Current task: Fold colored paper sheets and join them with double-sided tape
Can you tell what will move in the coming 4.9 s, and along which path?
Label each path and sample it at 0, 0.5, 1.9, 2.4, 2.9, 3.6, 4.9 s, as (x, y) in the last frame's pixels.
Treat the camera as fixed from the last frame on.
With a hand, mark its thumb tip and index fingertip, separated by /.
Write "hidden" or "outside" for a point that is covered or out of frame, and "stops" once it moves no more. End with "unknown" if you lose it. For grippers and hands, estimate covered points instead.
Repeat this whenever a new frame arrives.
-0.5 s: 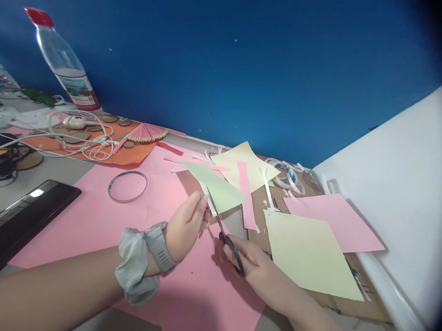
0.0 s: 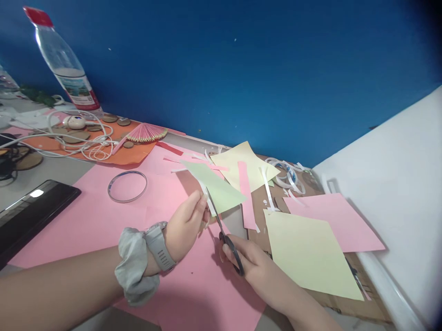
black-handled scissors: (223, 234) (223, 233) (225, 229) (224, 233) (226, 233) (217, 241) (220, 245)
light green paper sheet with taped edge: (217, 188) (216, 188) (218, 185) (217, 185) (221, 187) (209, 173) (216, 181)
right hand: (225, 242)/(234, 262) (225, 242)/(233, 262) (226, 241)/(235, 258) (226, 247)/(232, 260) (230, 245)/(235, 264) (221, 254)/(222, 273) (223, 254)/(215, 275)

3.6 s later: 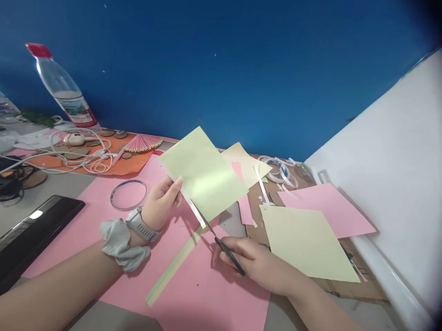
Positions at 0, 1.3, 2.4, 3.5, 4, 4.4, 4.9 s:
light green paper sheet with taped edge: (203, 176) (210, 182) (222, 194) stops
left hand: (183, 178)/(182, 190) (192, 185)/(191, 191) (204, 202)/(206, 199) (192, 189)/(191, 202) (191, 188)/(189, 203) (192, 188)/(189, 203) (192, 186)/(192, 199)
right hand: (220, 249)/(223, 267) (220, 248)/(215, 269) (224, 254)/(222, 271) (221, 250)/(233, 269) stops

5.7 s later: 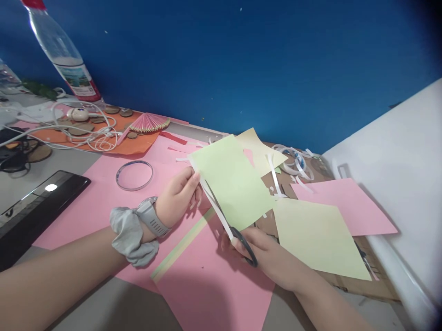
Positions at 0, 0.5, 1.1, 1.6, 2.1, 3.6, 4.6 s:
left hand: (202, 171)/(199, 186) (202, 171)/(199, 186) (204, 171)/(198, 188) (211, 179)/(207, 195) (219, 196)/(217, 216) (215, 193)/(208, 212) (217, 191)/(213, 214)
right hand: (228, 233)/(244, 253) (230, 234)/(247, 252) (230, 236)/(248, 252) (231, 235)/(236, 253) (239, 243)/(239, 251) (237, 238)/(252, 241) (242, 238)/(250, 242)

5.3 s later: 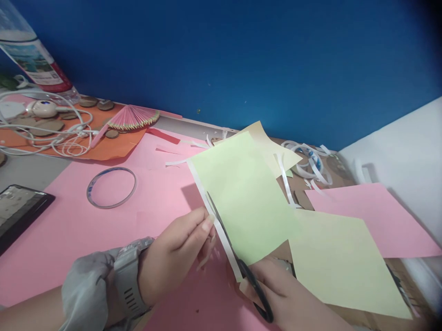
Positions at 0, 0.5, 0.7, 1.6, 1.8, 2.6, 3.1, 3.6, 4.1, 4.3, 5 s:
light green paper sheet with taped edge: (242, 195) (241, 194) (242, 194) (245, 196) (244, 195) (244, 194) (229, 200) (226, 208) (226, 204) (226, 205) (224, 206)
left hand: (213, 215)/(208, 249) (214, 215)/(207, 249) (215, 215)/(207, 248) (214, 217)/(207, 249) (215, 216)/(207, 251) (216, 215)/(207, 248) (206, 209)/(200, 236) (203, 210)/(201, 234) (205, 210)/(201, 234) (204, 209)/(199, 233) (201, 208)/(200, 234)
right hand: (246, 276)/(259, 295) (239, 273)/(251, 296) (237, 271)/(246, 294) stops

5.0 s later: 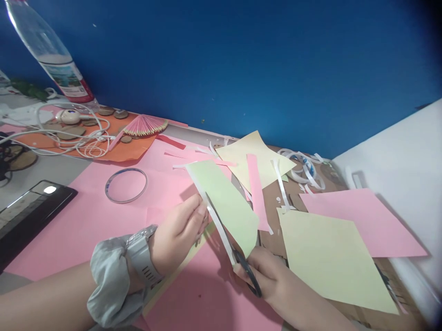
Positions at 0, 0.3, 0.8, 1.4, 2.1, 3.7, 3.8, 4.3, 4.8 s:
black-handled scissors: (234, 249) (234, 249) (233, 250) (233, 249) (234, 250) (274, 237) (286, 224) (299, 231) (306, 240)
light green paper sheet with taped edge: (224, 200) (225, 199) (222, 199) (223, 200) (225, 198) (214, 168) (212, 170) (232, 191) (237, 187)
left hand: (206, 201)/(204, 224) (206, 201)/(205, 223) (203, 200)/(200, 224) (202, 201)/(198, 224) (203, 200)/(199, 226) (178, 184)/(184, 198) (181, 187)/(191, 197) (197, 204)/(200, 228) (190, 181)/(195, 190)
right hand: (230, 255)/(248, 281) (230, 254)/(248, 281) (231, 255)/(244, 282) (230, 258)/(244, 282) (233, 264)/(249, 285) (280, 265)/(242, 250) (281, 235)/(255, 231) (258, 227)/(261, 246) (258, 231)/(267, 257)

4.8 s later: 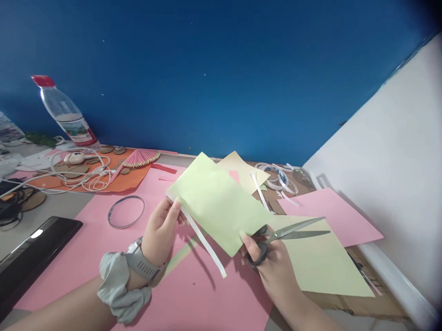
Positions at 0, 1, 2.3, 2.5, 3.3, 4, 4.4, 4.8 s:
black-handled scissors: (274, 236) (218, 259) (210, 257) (209, 256) (211, 257) (211, 262) (210, 259) (210, 258)
light green paper sheet with taped edge: (218, 201) (204, 195) (204, 216) (202, 215) (214, 219) stops
left hand: (180, 201)/(185, 208) (182, 200)/(178, 207) (185, 198)/(186, 210) (181, 198)/(188, 205) (193, 217)/(190, 231) (189, 218)/(190, 234) (188, 215)/(187, 231) (187, 214)/(186, 230)
right hand: (238, 235)/(249, 258) (222, 276)/(219, 294) (229, 274)/(200, 302) (233, 270)/(202, 308) (227, 277)/(192, 293) (213, 280)/(188, 284) (210, 265)/(194, 292) (208, 263)/(200, 295)

